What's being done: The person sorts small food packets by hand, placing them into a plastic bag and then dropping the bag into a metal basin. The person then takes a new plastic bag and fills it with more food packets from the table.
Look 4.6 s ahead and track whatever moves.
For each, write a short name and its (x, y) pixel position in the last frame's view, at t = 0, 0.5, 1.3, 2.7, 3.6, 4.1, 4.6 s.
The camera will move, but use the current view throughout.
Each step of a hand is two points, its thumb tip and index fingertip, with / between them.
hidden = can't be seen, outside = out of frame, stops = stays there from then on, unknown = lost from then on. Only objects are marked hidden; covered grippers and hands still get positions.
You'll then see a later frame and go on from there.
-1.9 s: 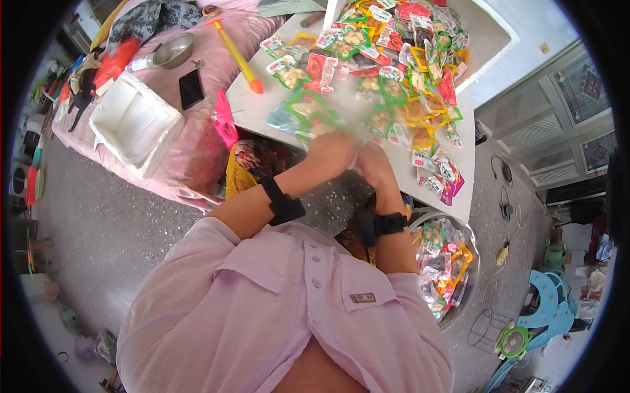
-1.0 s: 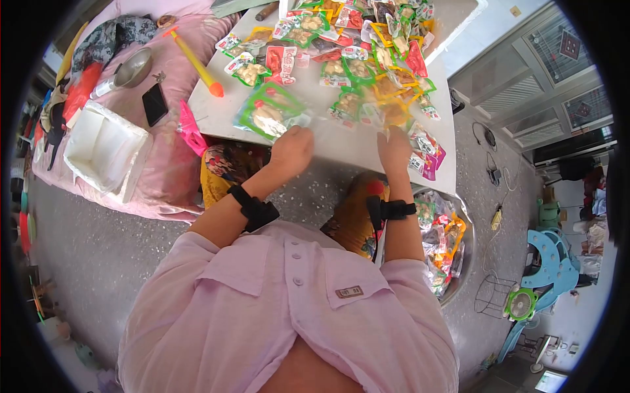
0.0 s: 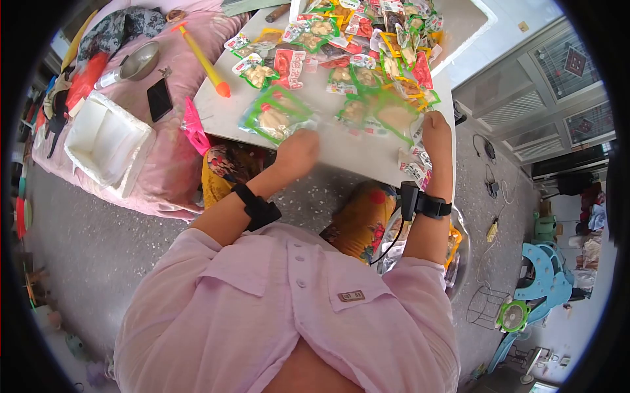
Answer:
clear plastic zip bag: (282, 117) (283, 118) (283, 119) (282, 122) (291, 123) (305, 121) (342, 220)
green food packet: (398, 117) (345, 118) (357, 121) (284, 119) (283, 115) (293, 130) (333, 222)
left hand: (315, 145)/(312, 143) (312, 143)/(308, 143) (315, 146)/(313, 145) (314, 159)/(311, 156) (284, 132)/(288, 122) (284, 86)/(292, 86) (322, 199)/(326, 195)
right hand: (429, 115)/(428, 117) (351, 153)/(356, 142) (368, 142)/(370, 134) (320, 149)/(317, 146) (351, 144)/(351, 139) (380, 137)/(396, 117) (356, 226)/(360, 219)

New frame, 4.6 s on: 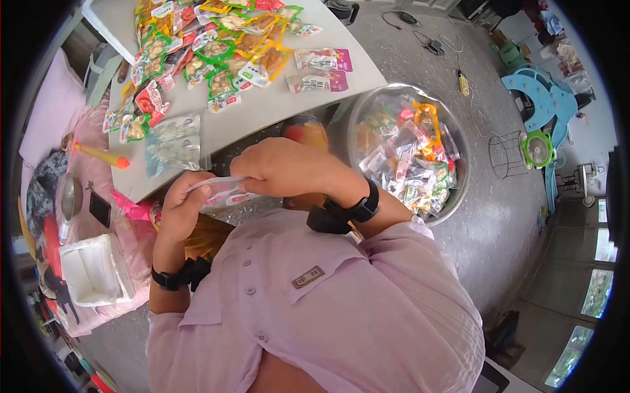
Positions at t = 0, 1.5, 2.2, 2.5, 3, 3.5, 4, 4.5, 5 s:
clear plastic zip bag: (224, 194) (374, 135) (367, 130) stops
green food packet: (228, 198) (371, 132) hidden hidden hidden hidden hidden hidden hidden
clear plastic zip bag: hidden hidden hidden hidden hidden hidden hidden (92, 242) (157, 221)
left hand: (205, 188)/(211, 181) (206, 201)/(210, 200) (159, 218)/(160, 217) (103, 256)/(96, 254) (110, 279)/(110, 279) (100, 274)/(97, 275) (97, 270)/(99, 272) (98, 243)/(102, 249) (162, 210)/(165, 205)
right hand: (247, 187)/(247, 177) (366, 172)/(367, 169) (282, 148)/(279, 142) unknown

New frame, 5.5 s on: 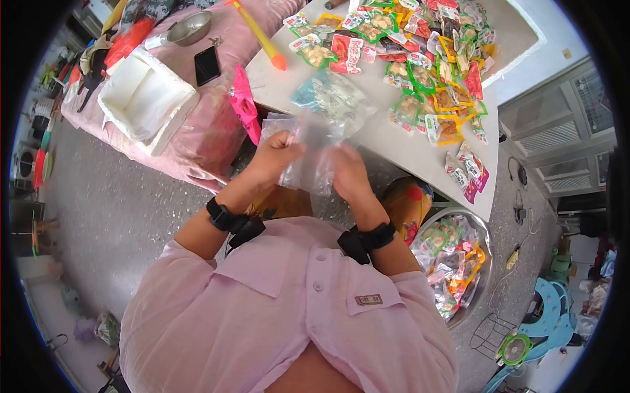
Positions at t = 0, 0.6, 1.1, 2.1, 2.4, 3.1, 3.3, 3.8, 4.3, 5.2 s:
clear plastic zip bag: (300, 152) (271, 77) (310, 129) (309, 141) (321, 105) (349, 87) (350, 89) (348, 91) (347, 88) (357, 92)
orange food packet: (444, 130) (444, 130) (444, 130) (444, 130) (444, 130) (444, 130) (448, 129) (441, 118) (410, 122) (368, 110)
left hand: (304, 148)/(302, 148) (276, 86)/(265, 91) (343, 136)/(340, 136) (332, 150)/(324, 153) (298, 93)/(293, 95) (367, 109)/(365, 108) (366, 110)/(364, 108) (365, 110)/(364, 108) (366, 108)/(366, 108) (378, 118)/(376, 113)
right hand: (332, 147)/(326, 150) (386, 99)/(389, 98) (348, 130)/(342, 126) (339, 134)/(332, 139) (342, 109)/(338, 110) (395, 115)/(401, 111) (424, 125)/(437, 120) (452, 129)/(454, 128) (437, 134)/(435, 121) (392, 130)/(388, 123)

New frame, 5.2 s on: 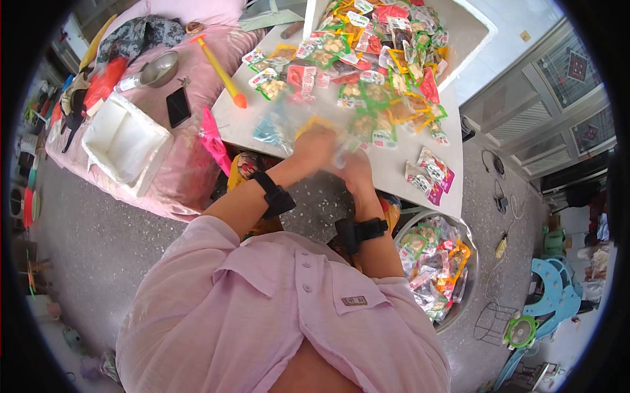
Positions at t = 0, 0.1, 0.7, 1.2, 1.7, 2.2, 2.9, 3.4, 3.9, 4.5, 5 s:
clear plastic zip bag: (307, 123) (306, 122) (306, 116) (303, 113) (298, 112) (300, 115) (301, 122) stops
orange food packet: (323, 136) (322, 135) (302, 113) (300, 111) (294, 109) (299, 112) (298, 114) (298, 114) (299, 114) (298, 113) hidden
orange food packet: hidden hidden (412, 109) (410, 105) (397, 98) (401, 118) (346, 145) (353, 164) (361, 155) (343, 149) (305, 123)
left hand: (331, 143)/(329, 138) (329, 143)/(328, 137) (326, 134)/(323, 131) (316, 139)/(313, 139) (312, 142)/(310, 141) (313, 139)/(313, 138) (348, 163)/(357, 139) (358, 162)/(363, 150) (313, 146)/(309, 141) (312, 137)/(308, 137) (320, 149)/(318, 142)
right hand: (345, 151)/(342, 145) (346, 153)/(343, 151) (330, 130)/(328, 132) (392, 119)/(397, 116) (390, 113)/(394, 110) (425, 137)/(423, 134) (356, 167)/(357, 162) (372, 178)/(370, 167) (371, 165)/(373, 156) (354, 159)/(355, 147) (324, 140)/(321, 133)

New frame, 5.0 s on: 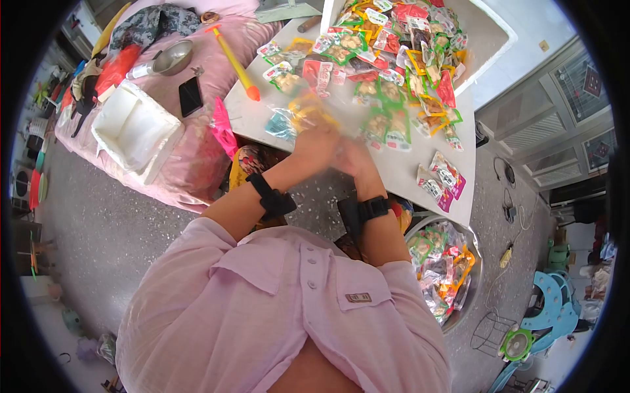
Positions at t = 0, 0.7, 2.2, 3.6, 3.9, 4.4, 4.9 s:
orange food packet: (319, 120) (310, 112) (305, 117) (304, 109) (301, 107) (302, 110) hidden
orange food packet: (432, 121) (432, 121) (361, 149) (355, 163) (344, 153) (345, 150) (316, 117)
left hand: (333, 147)/(331, 140) (326, 147)/(324, 145) (355, 148)/(359, 139) (320, 137)/(317, 137) (320, 130)/(318, 129) (325, 138)/(321, 136) (321, 141)/(323, 131)
right hand: (338, 138)/(334, 131) (336, 132)/(331, 130) (376, 164)/(376, 159) (371, 170)/(370, 162) (360, 159)/(358, 149) (355, 149)/(354, 137) (342, 149)/(341, 145)

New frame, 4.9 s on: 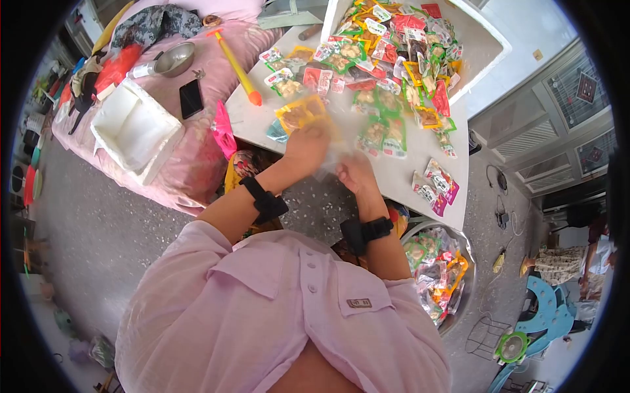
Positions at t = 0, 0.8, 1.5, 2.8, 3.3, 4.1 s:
clear plastic zip bag: (309, 122) (307, 123) (315, 94) (379, 231) (447, 281) (434, 301)
orange food packet: (317, 123) (304, 118) hidden hidden hidden hidden
left hand: (322, 146)/(324, 137) (307, 157)/(311, 144) (285, 104)/(284, 102) (347, 207)/(352, 208) (307, 208)/(307, 208) (304, 209)/(302, 209)
right hand: (342, 155)/(341, 151) (339, 138)/(344, 126) (342, 83)/(339, 83) (388, 242)/(393, 237) (452, 277)/(452, 280) (440, 311)/(438, 311)

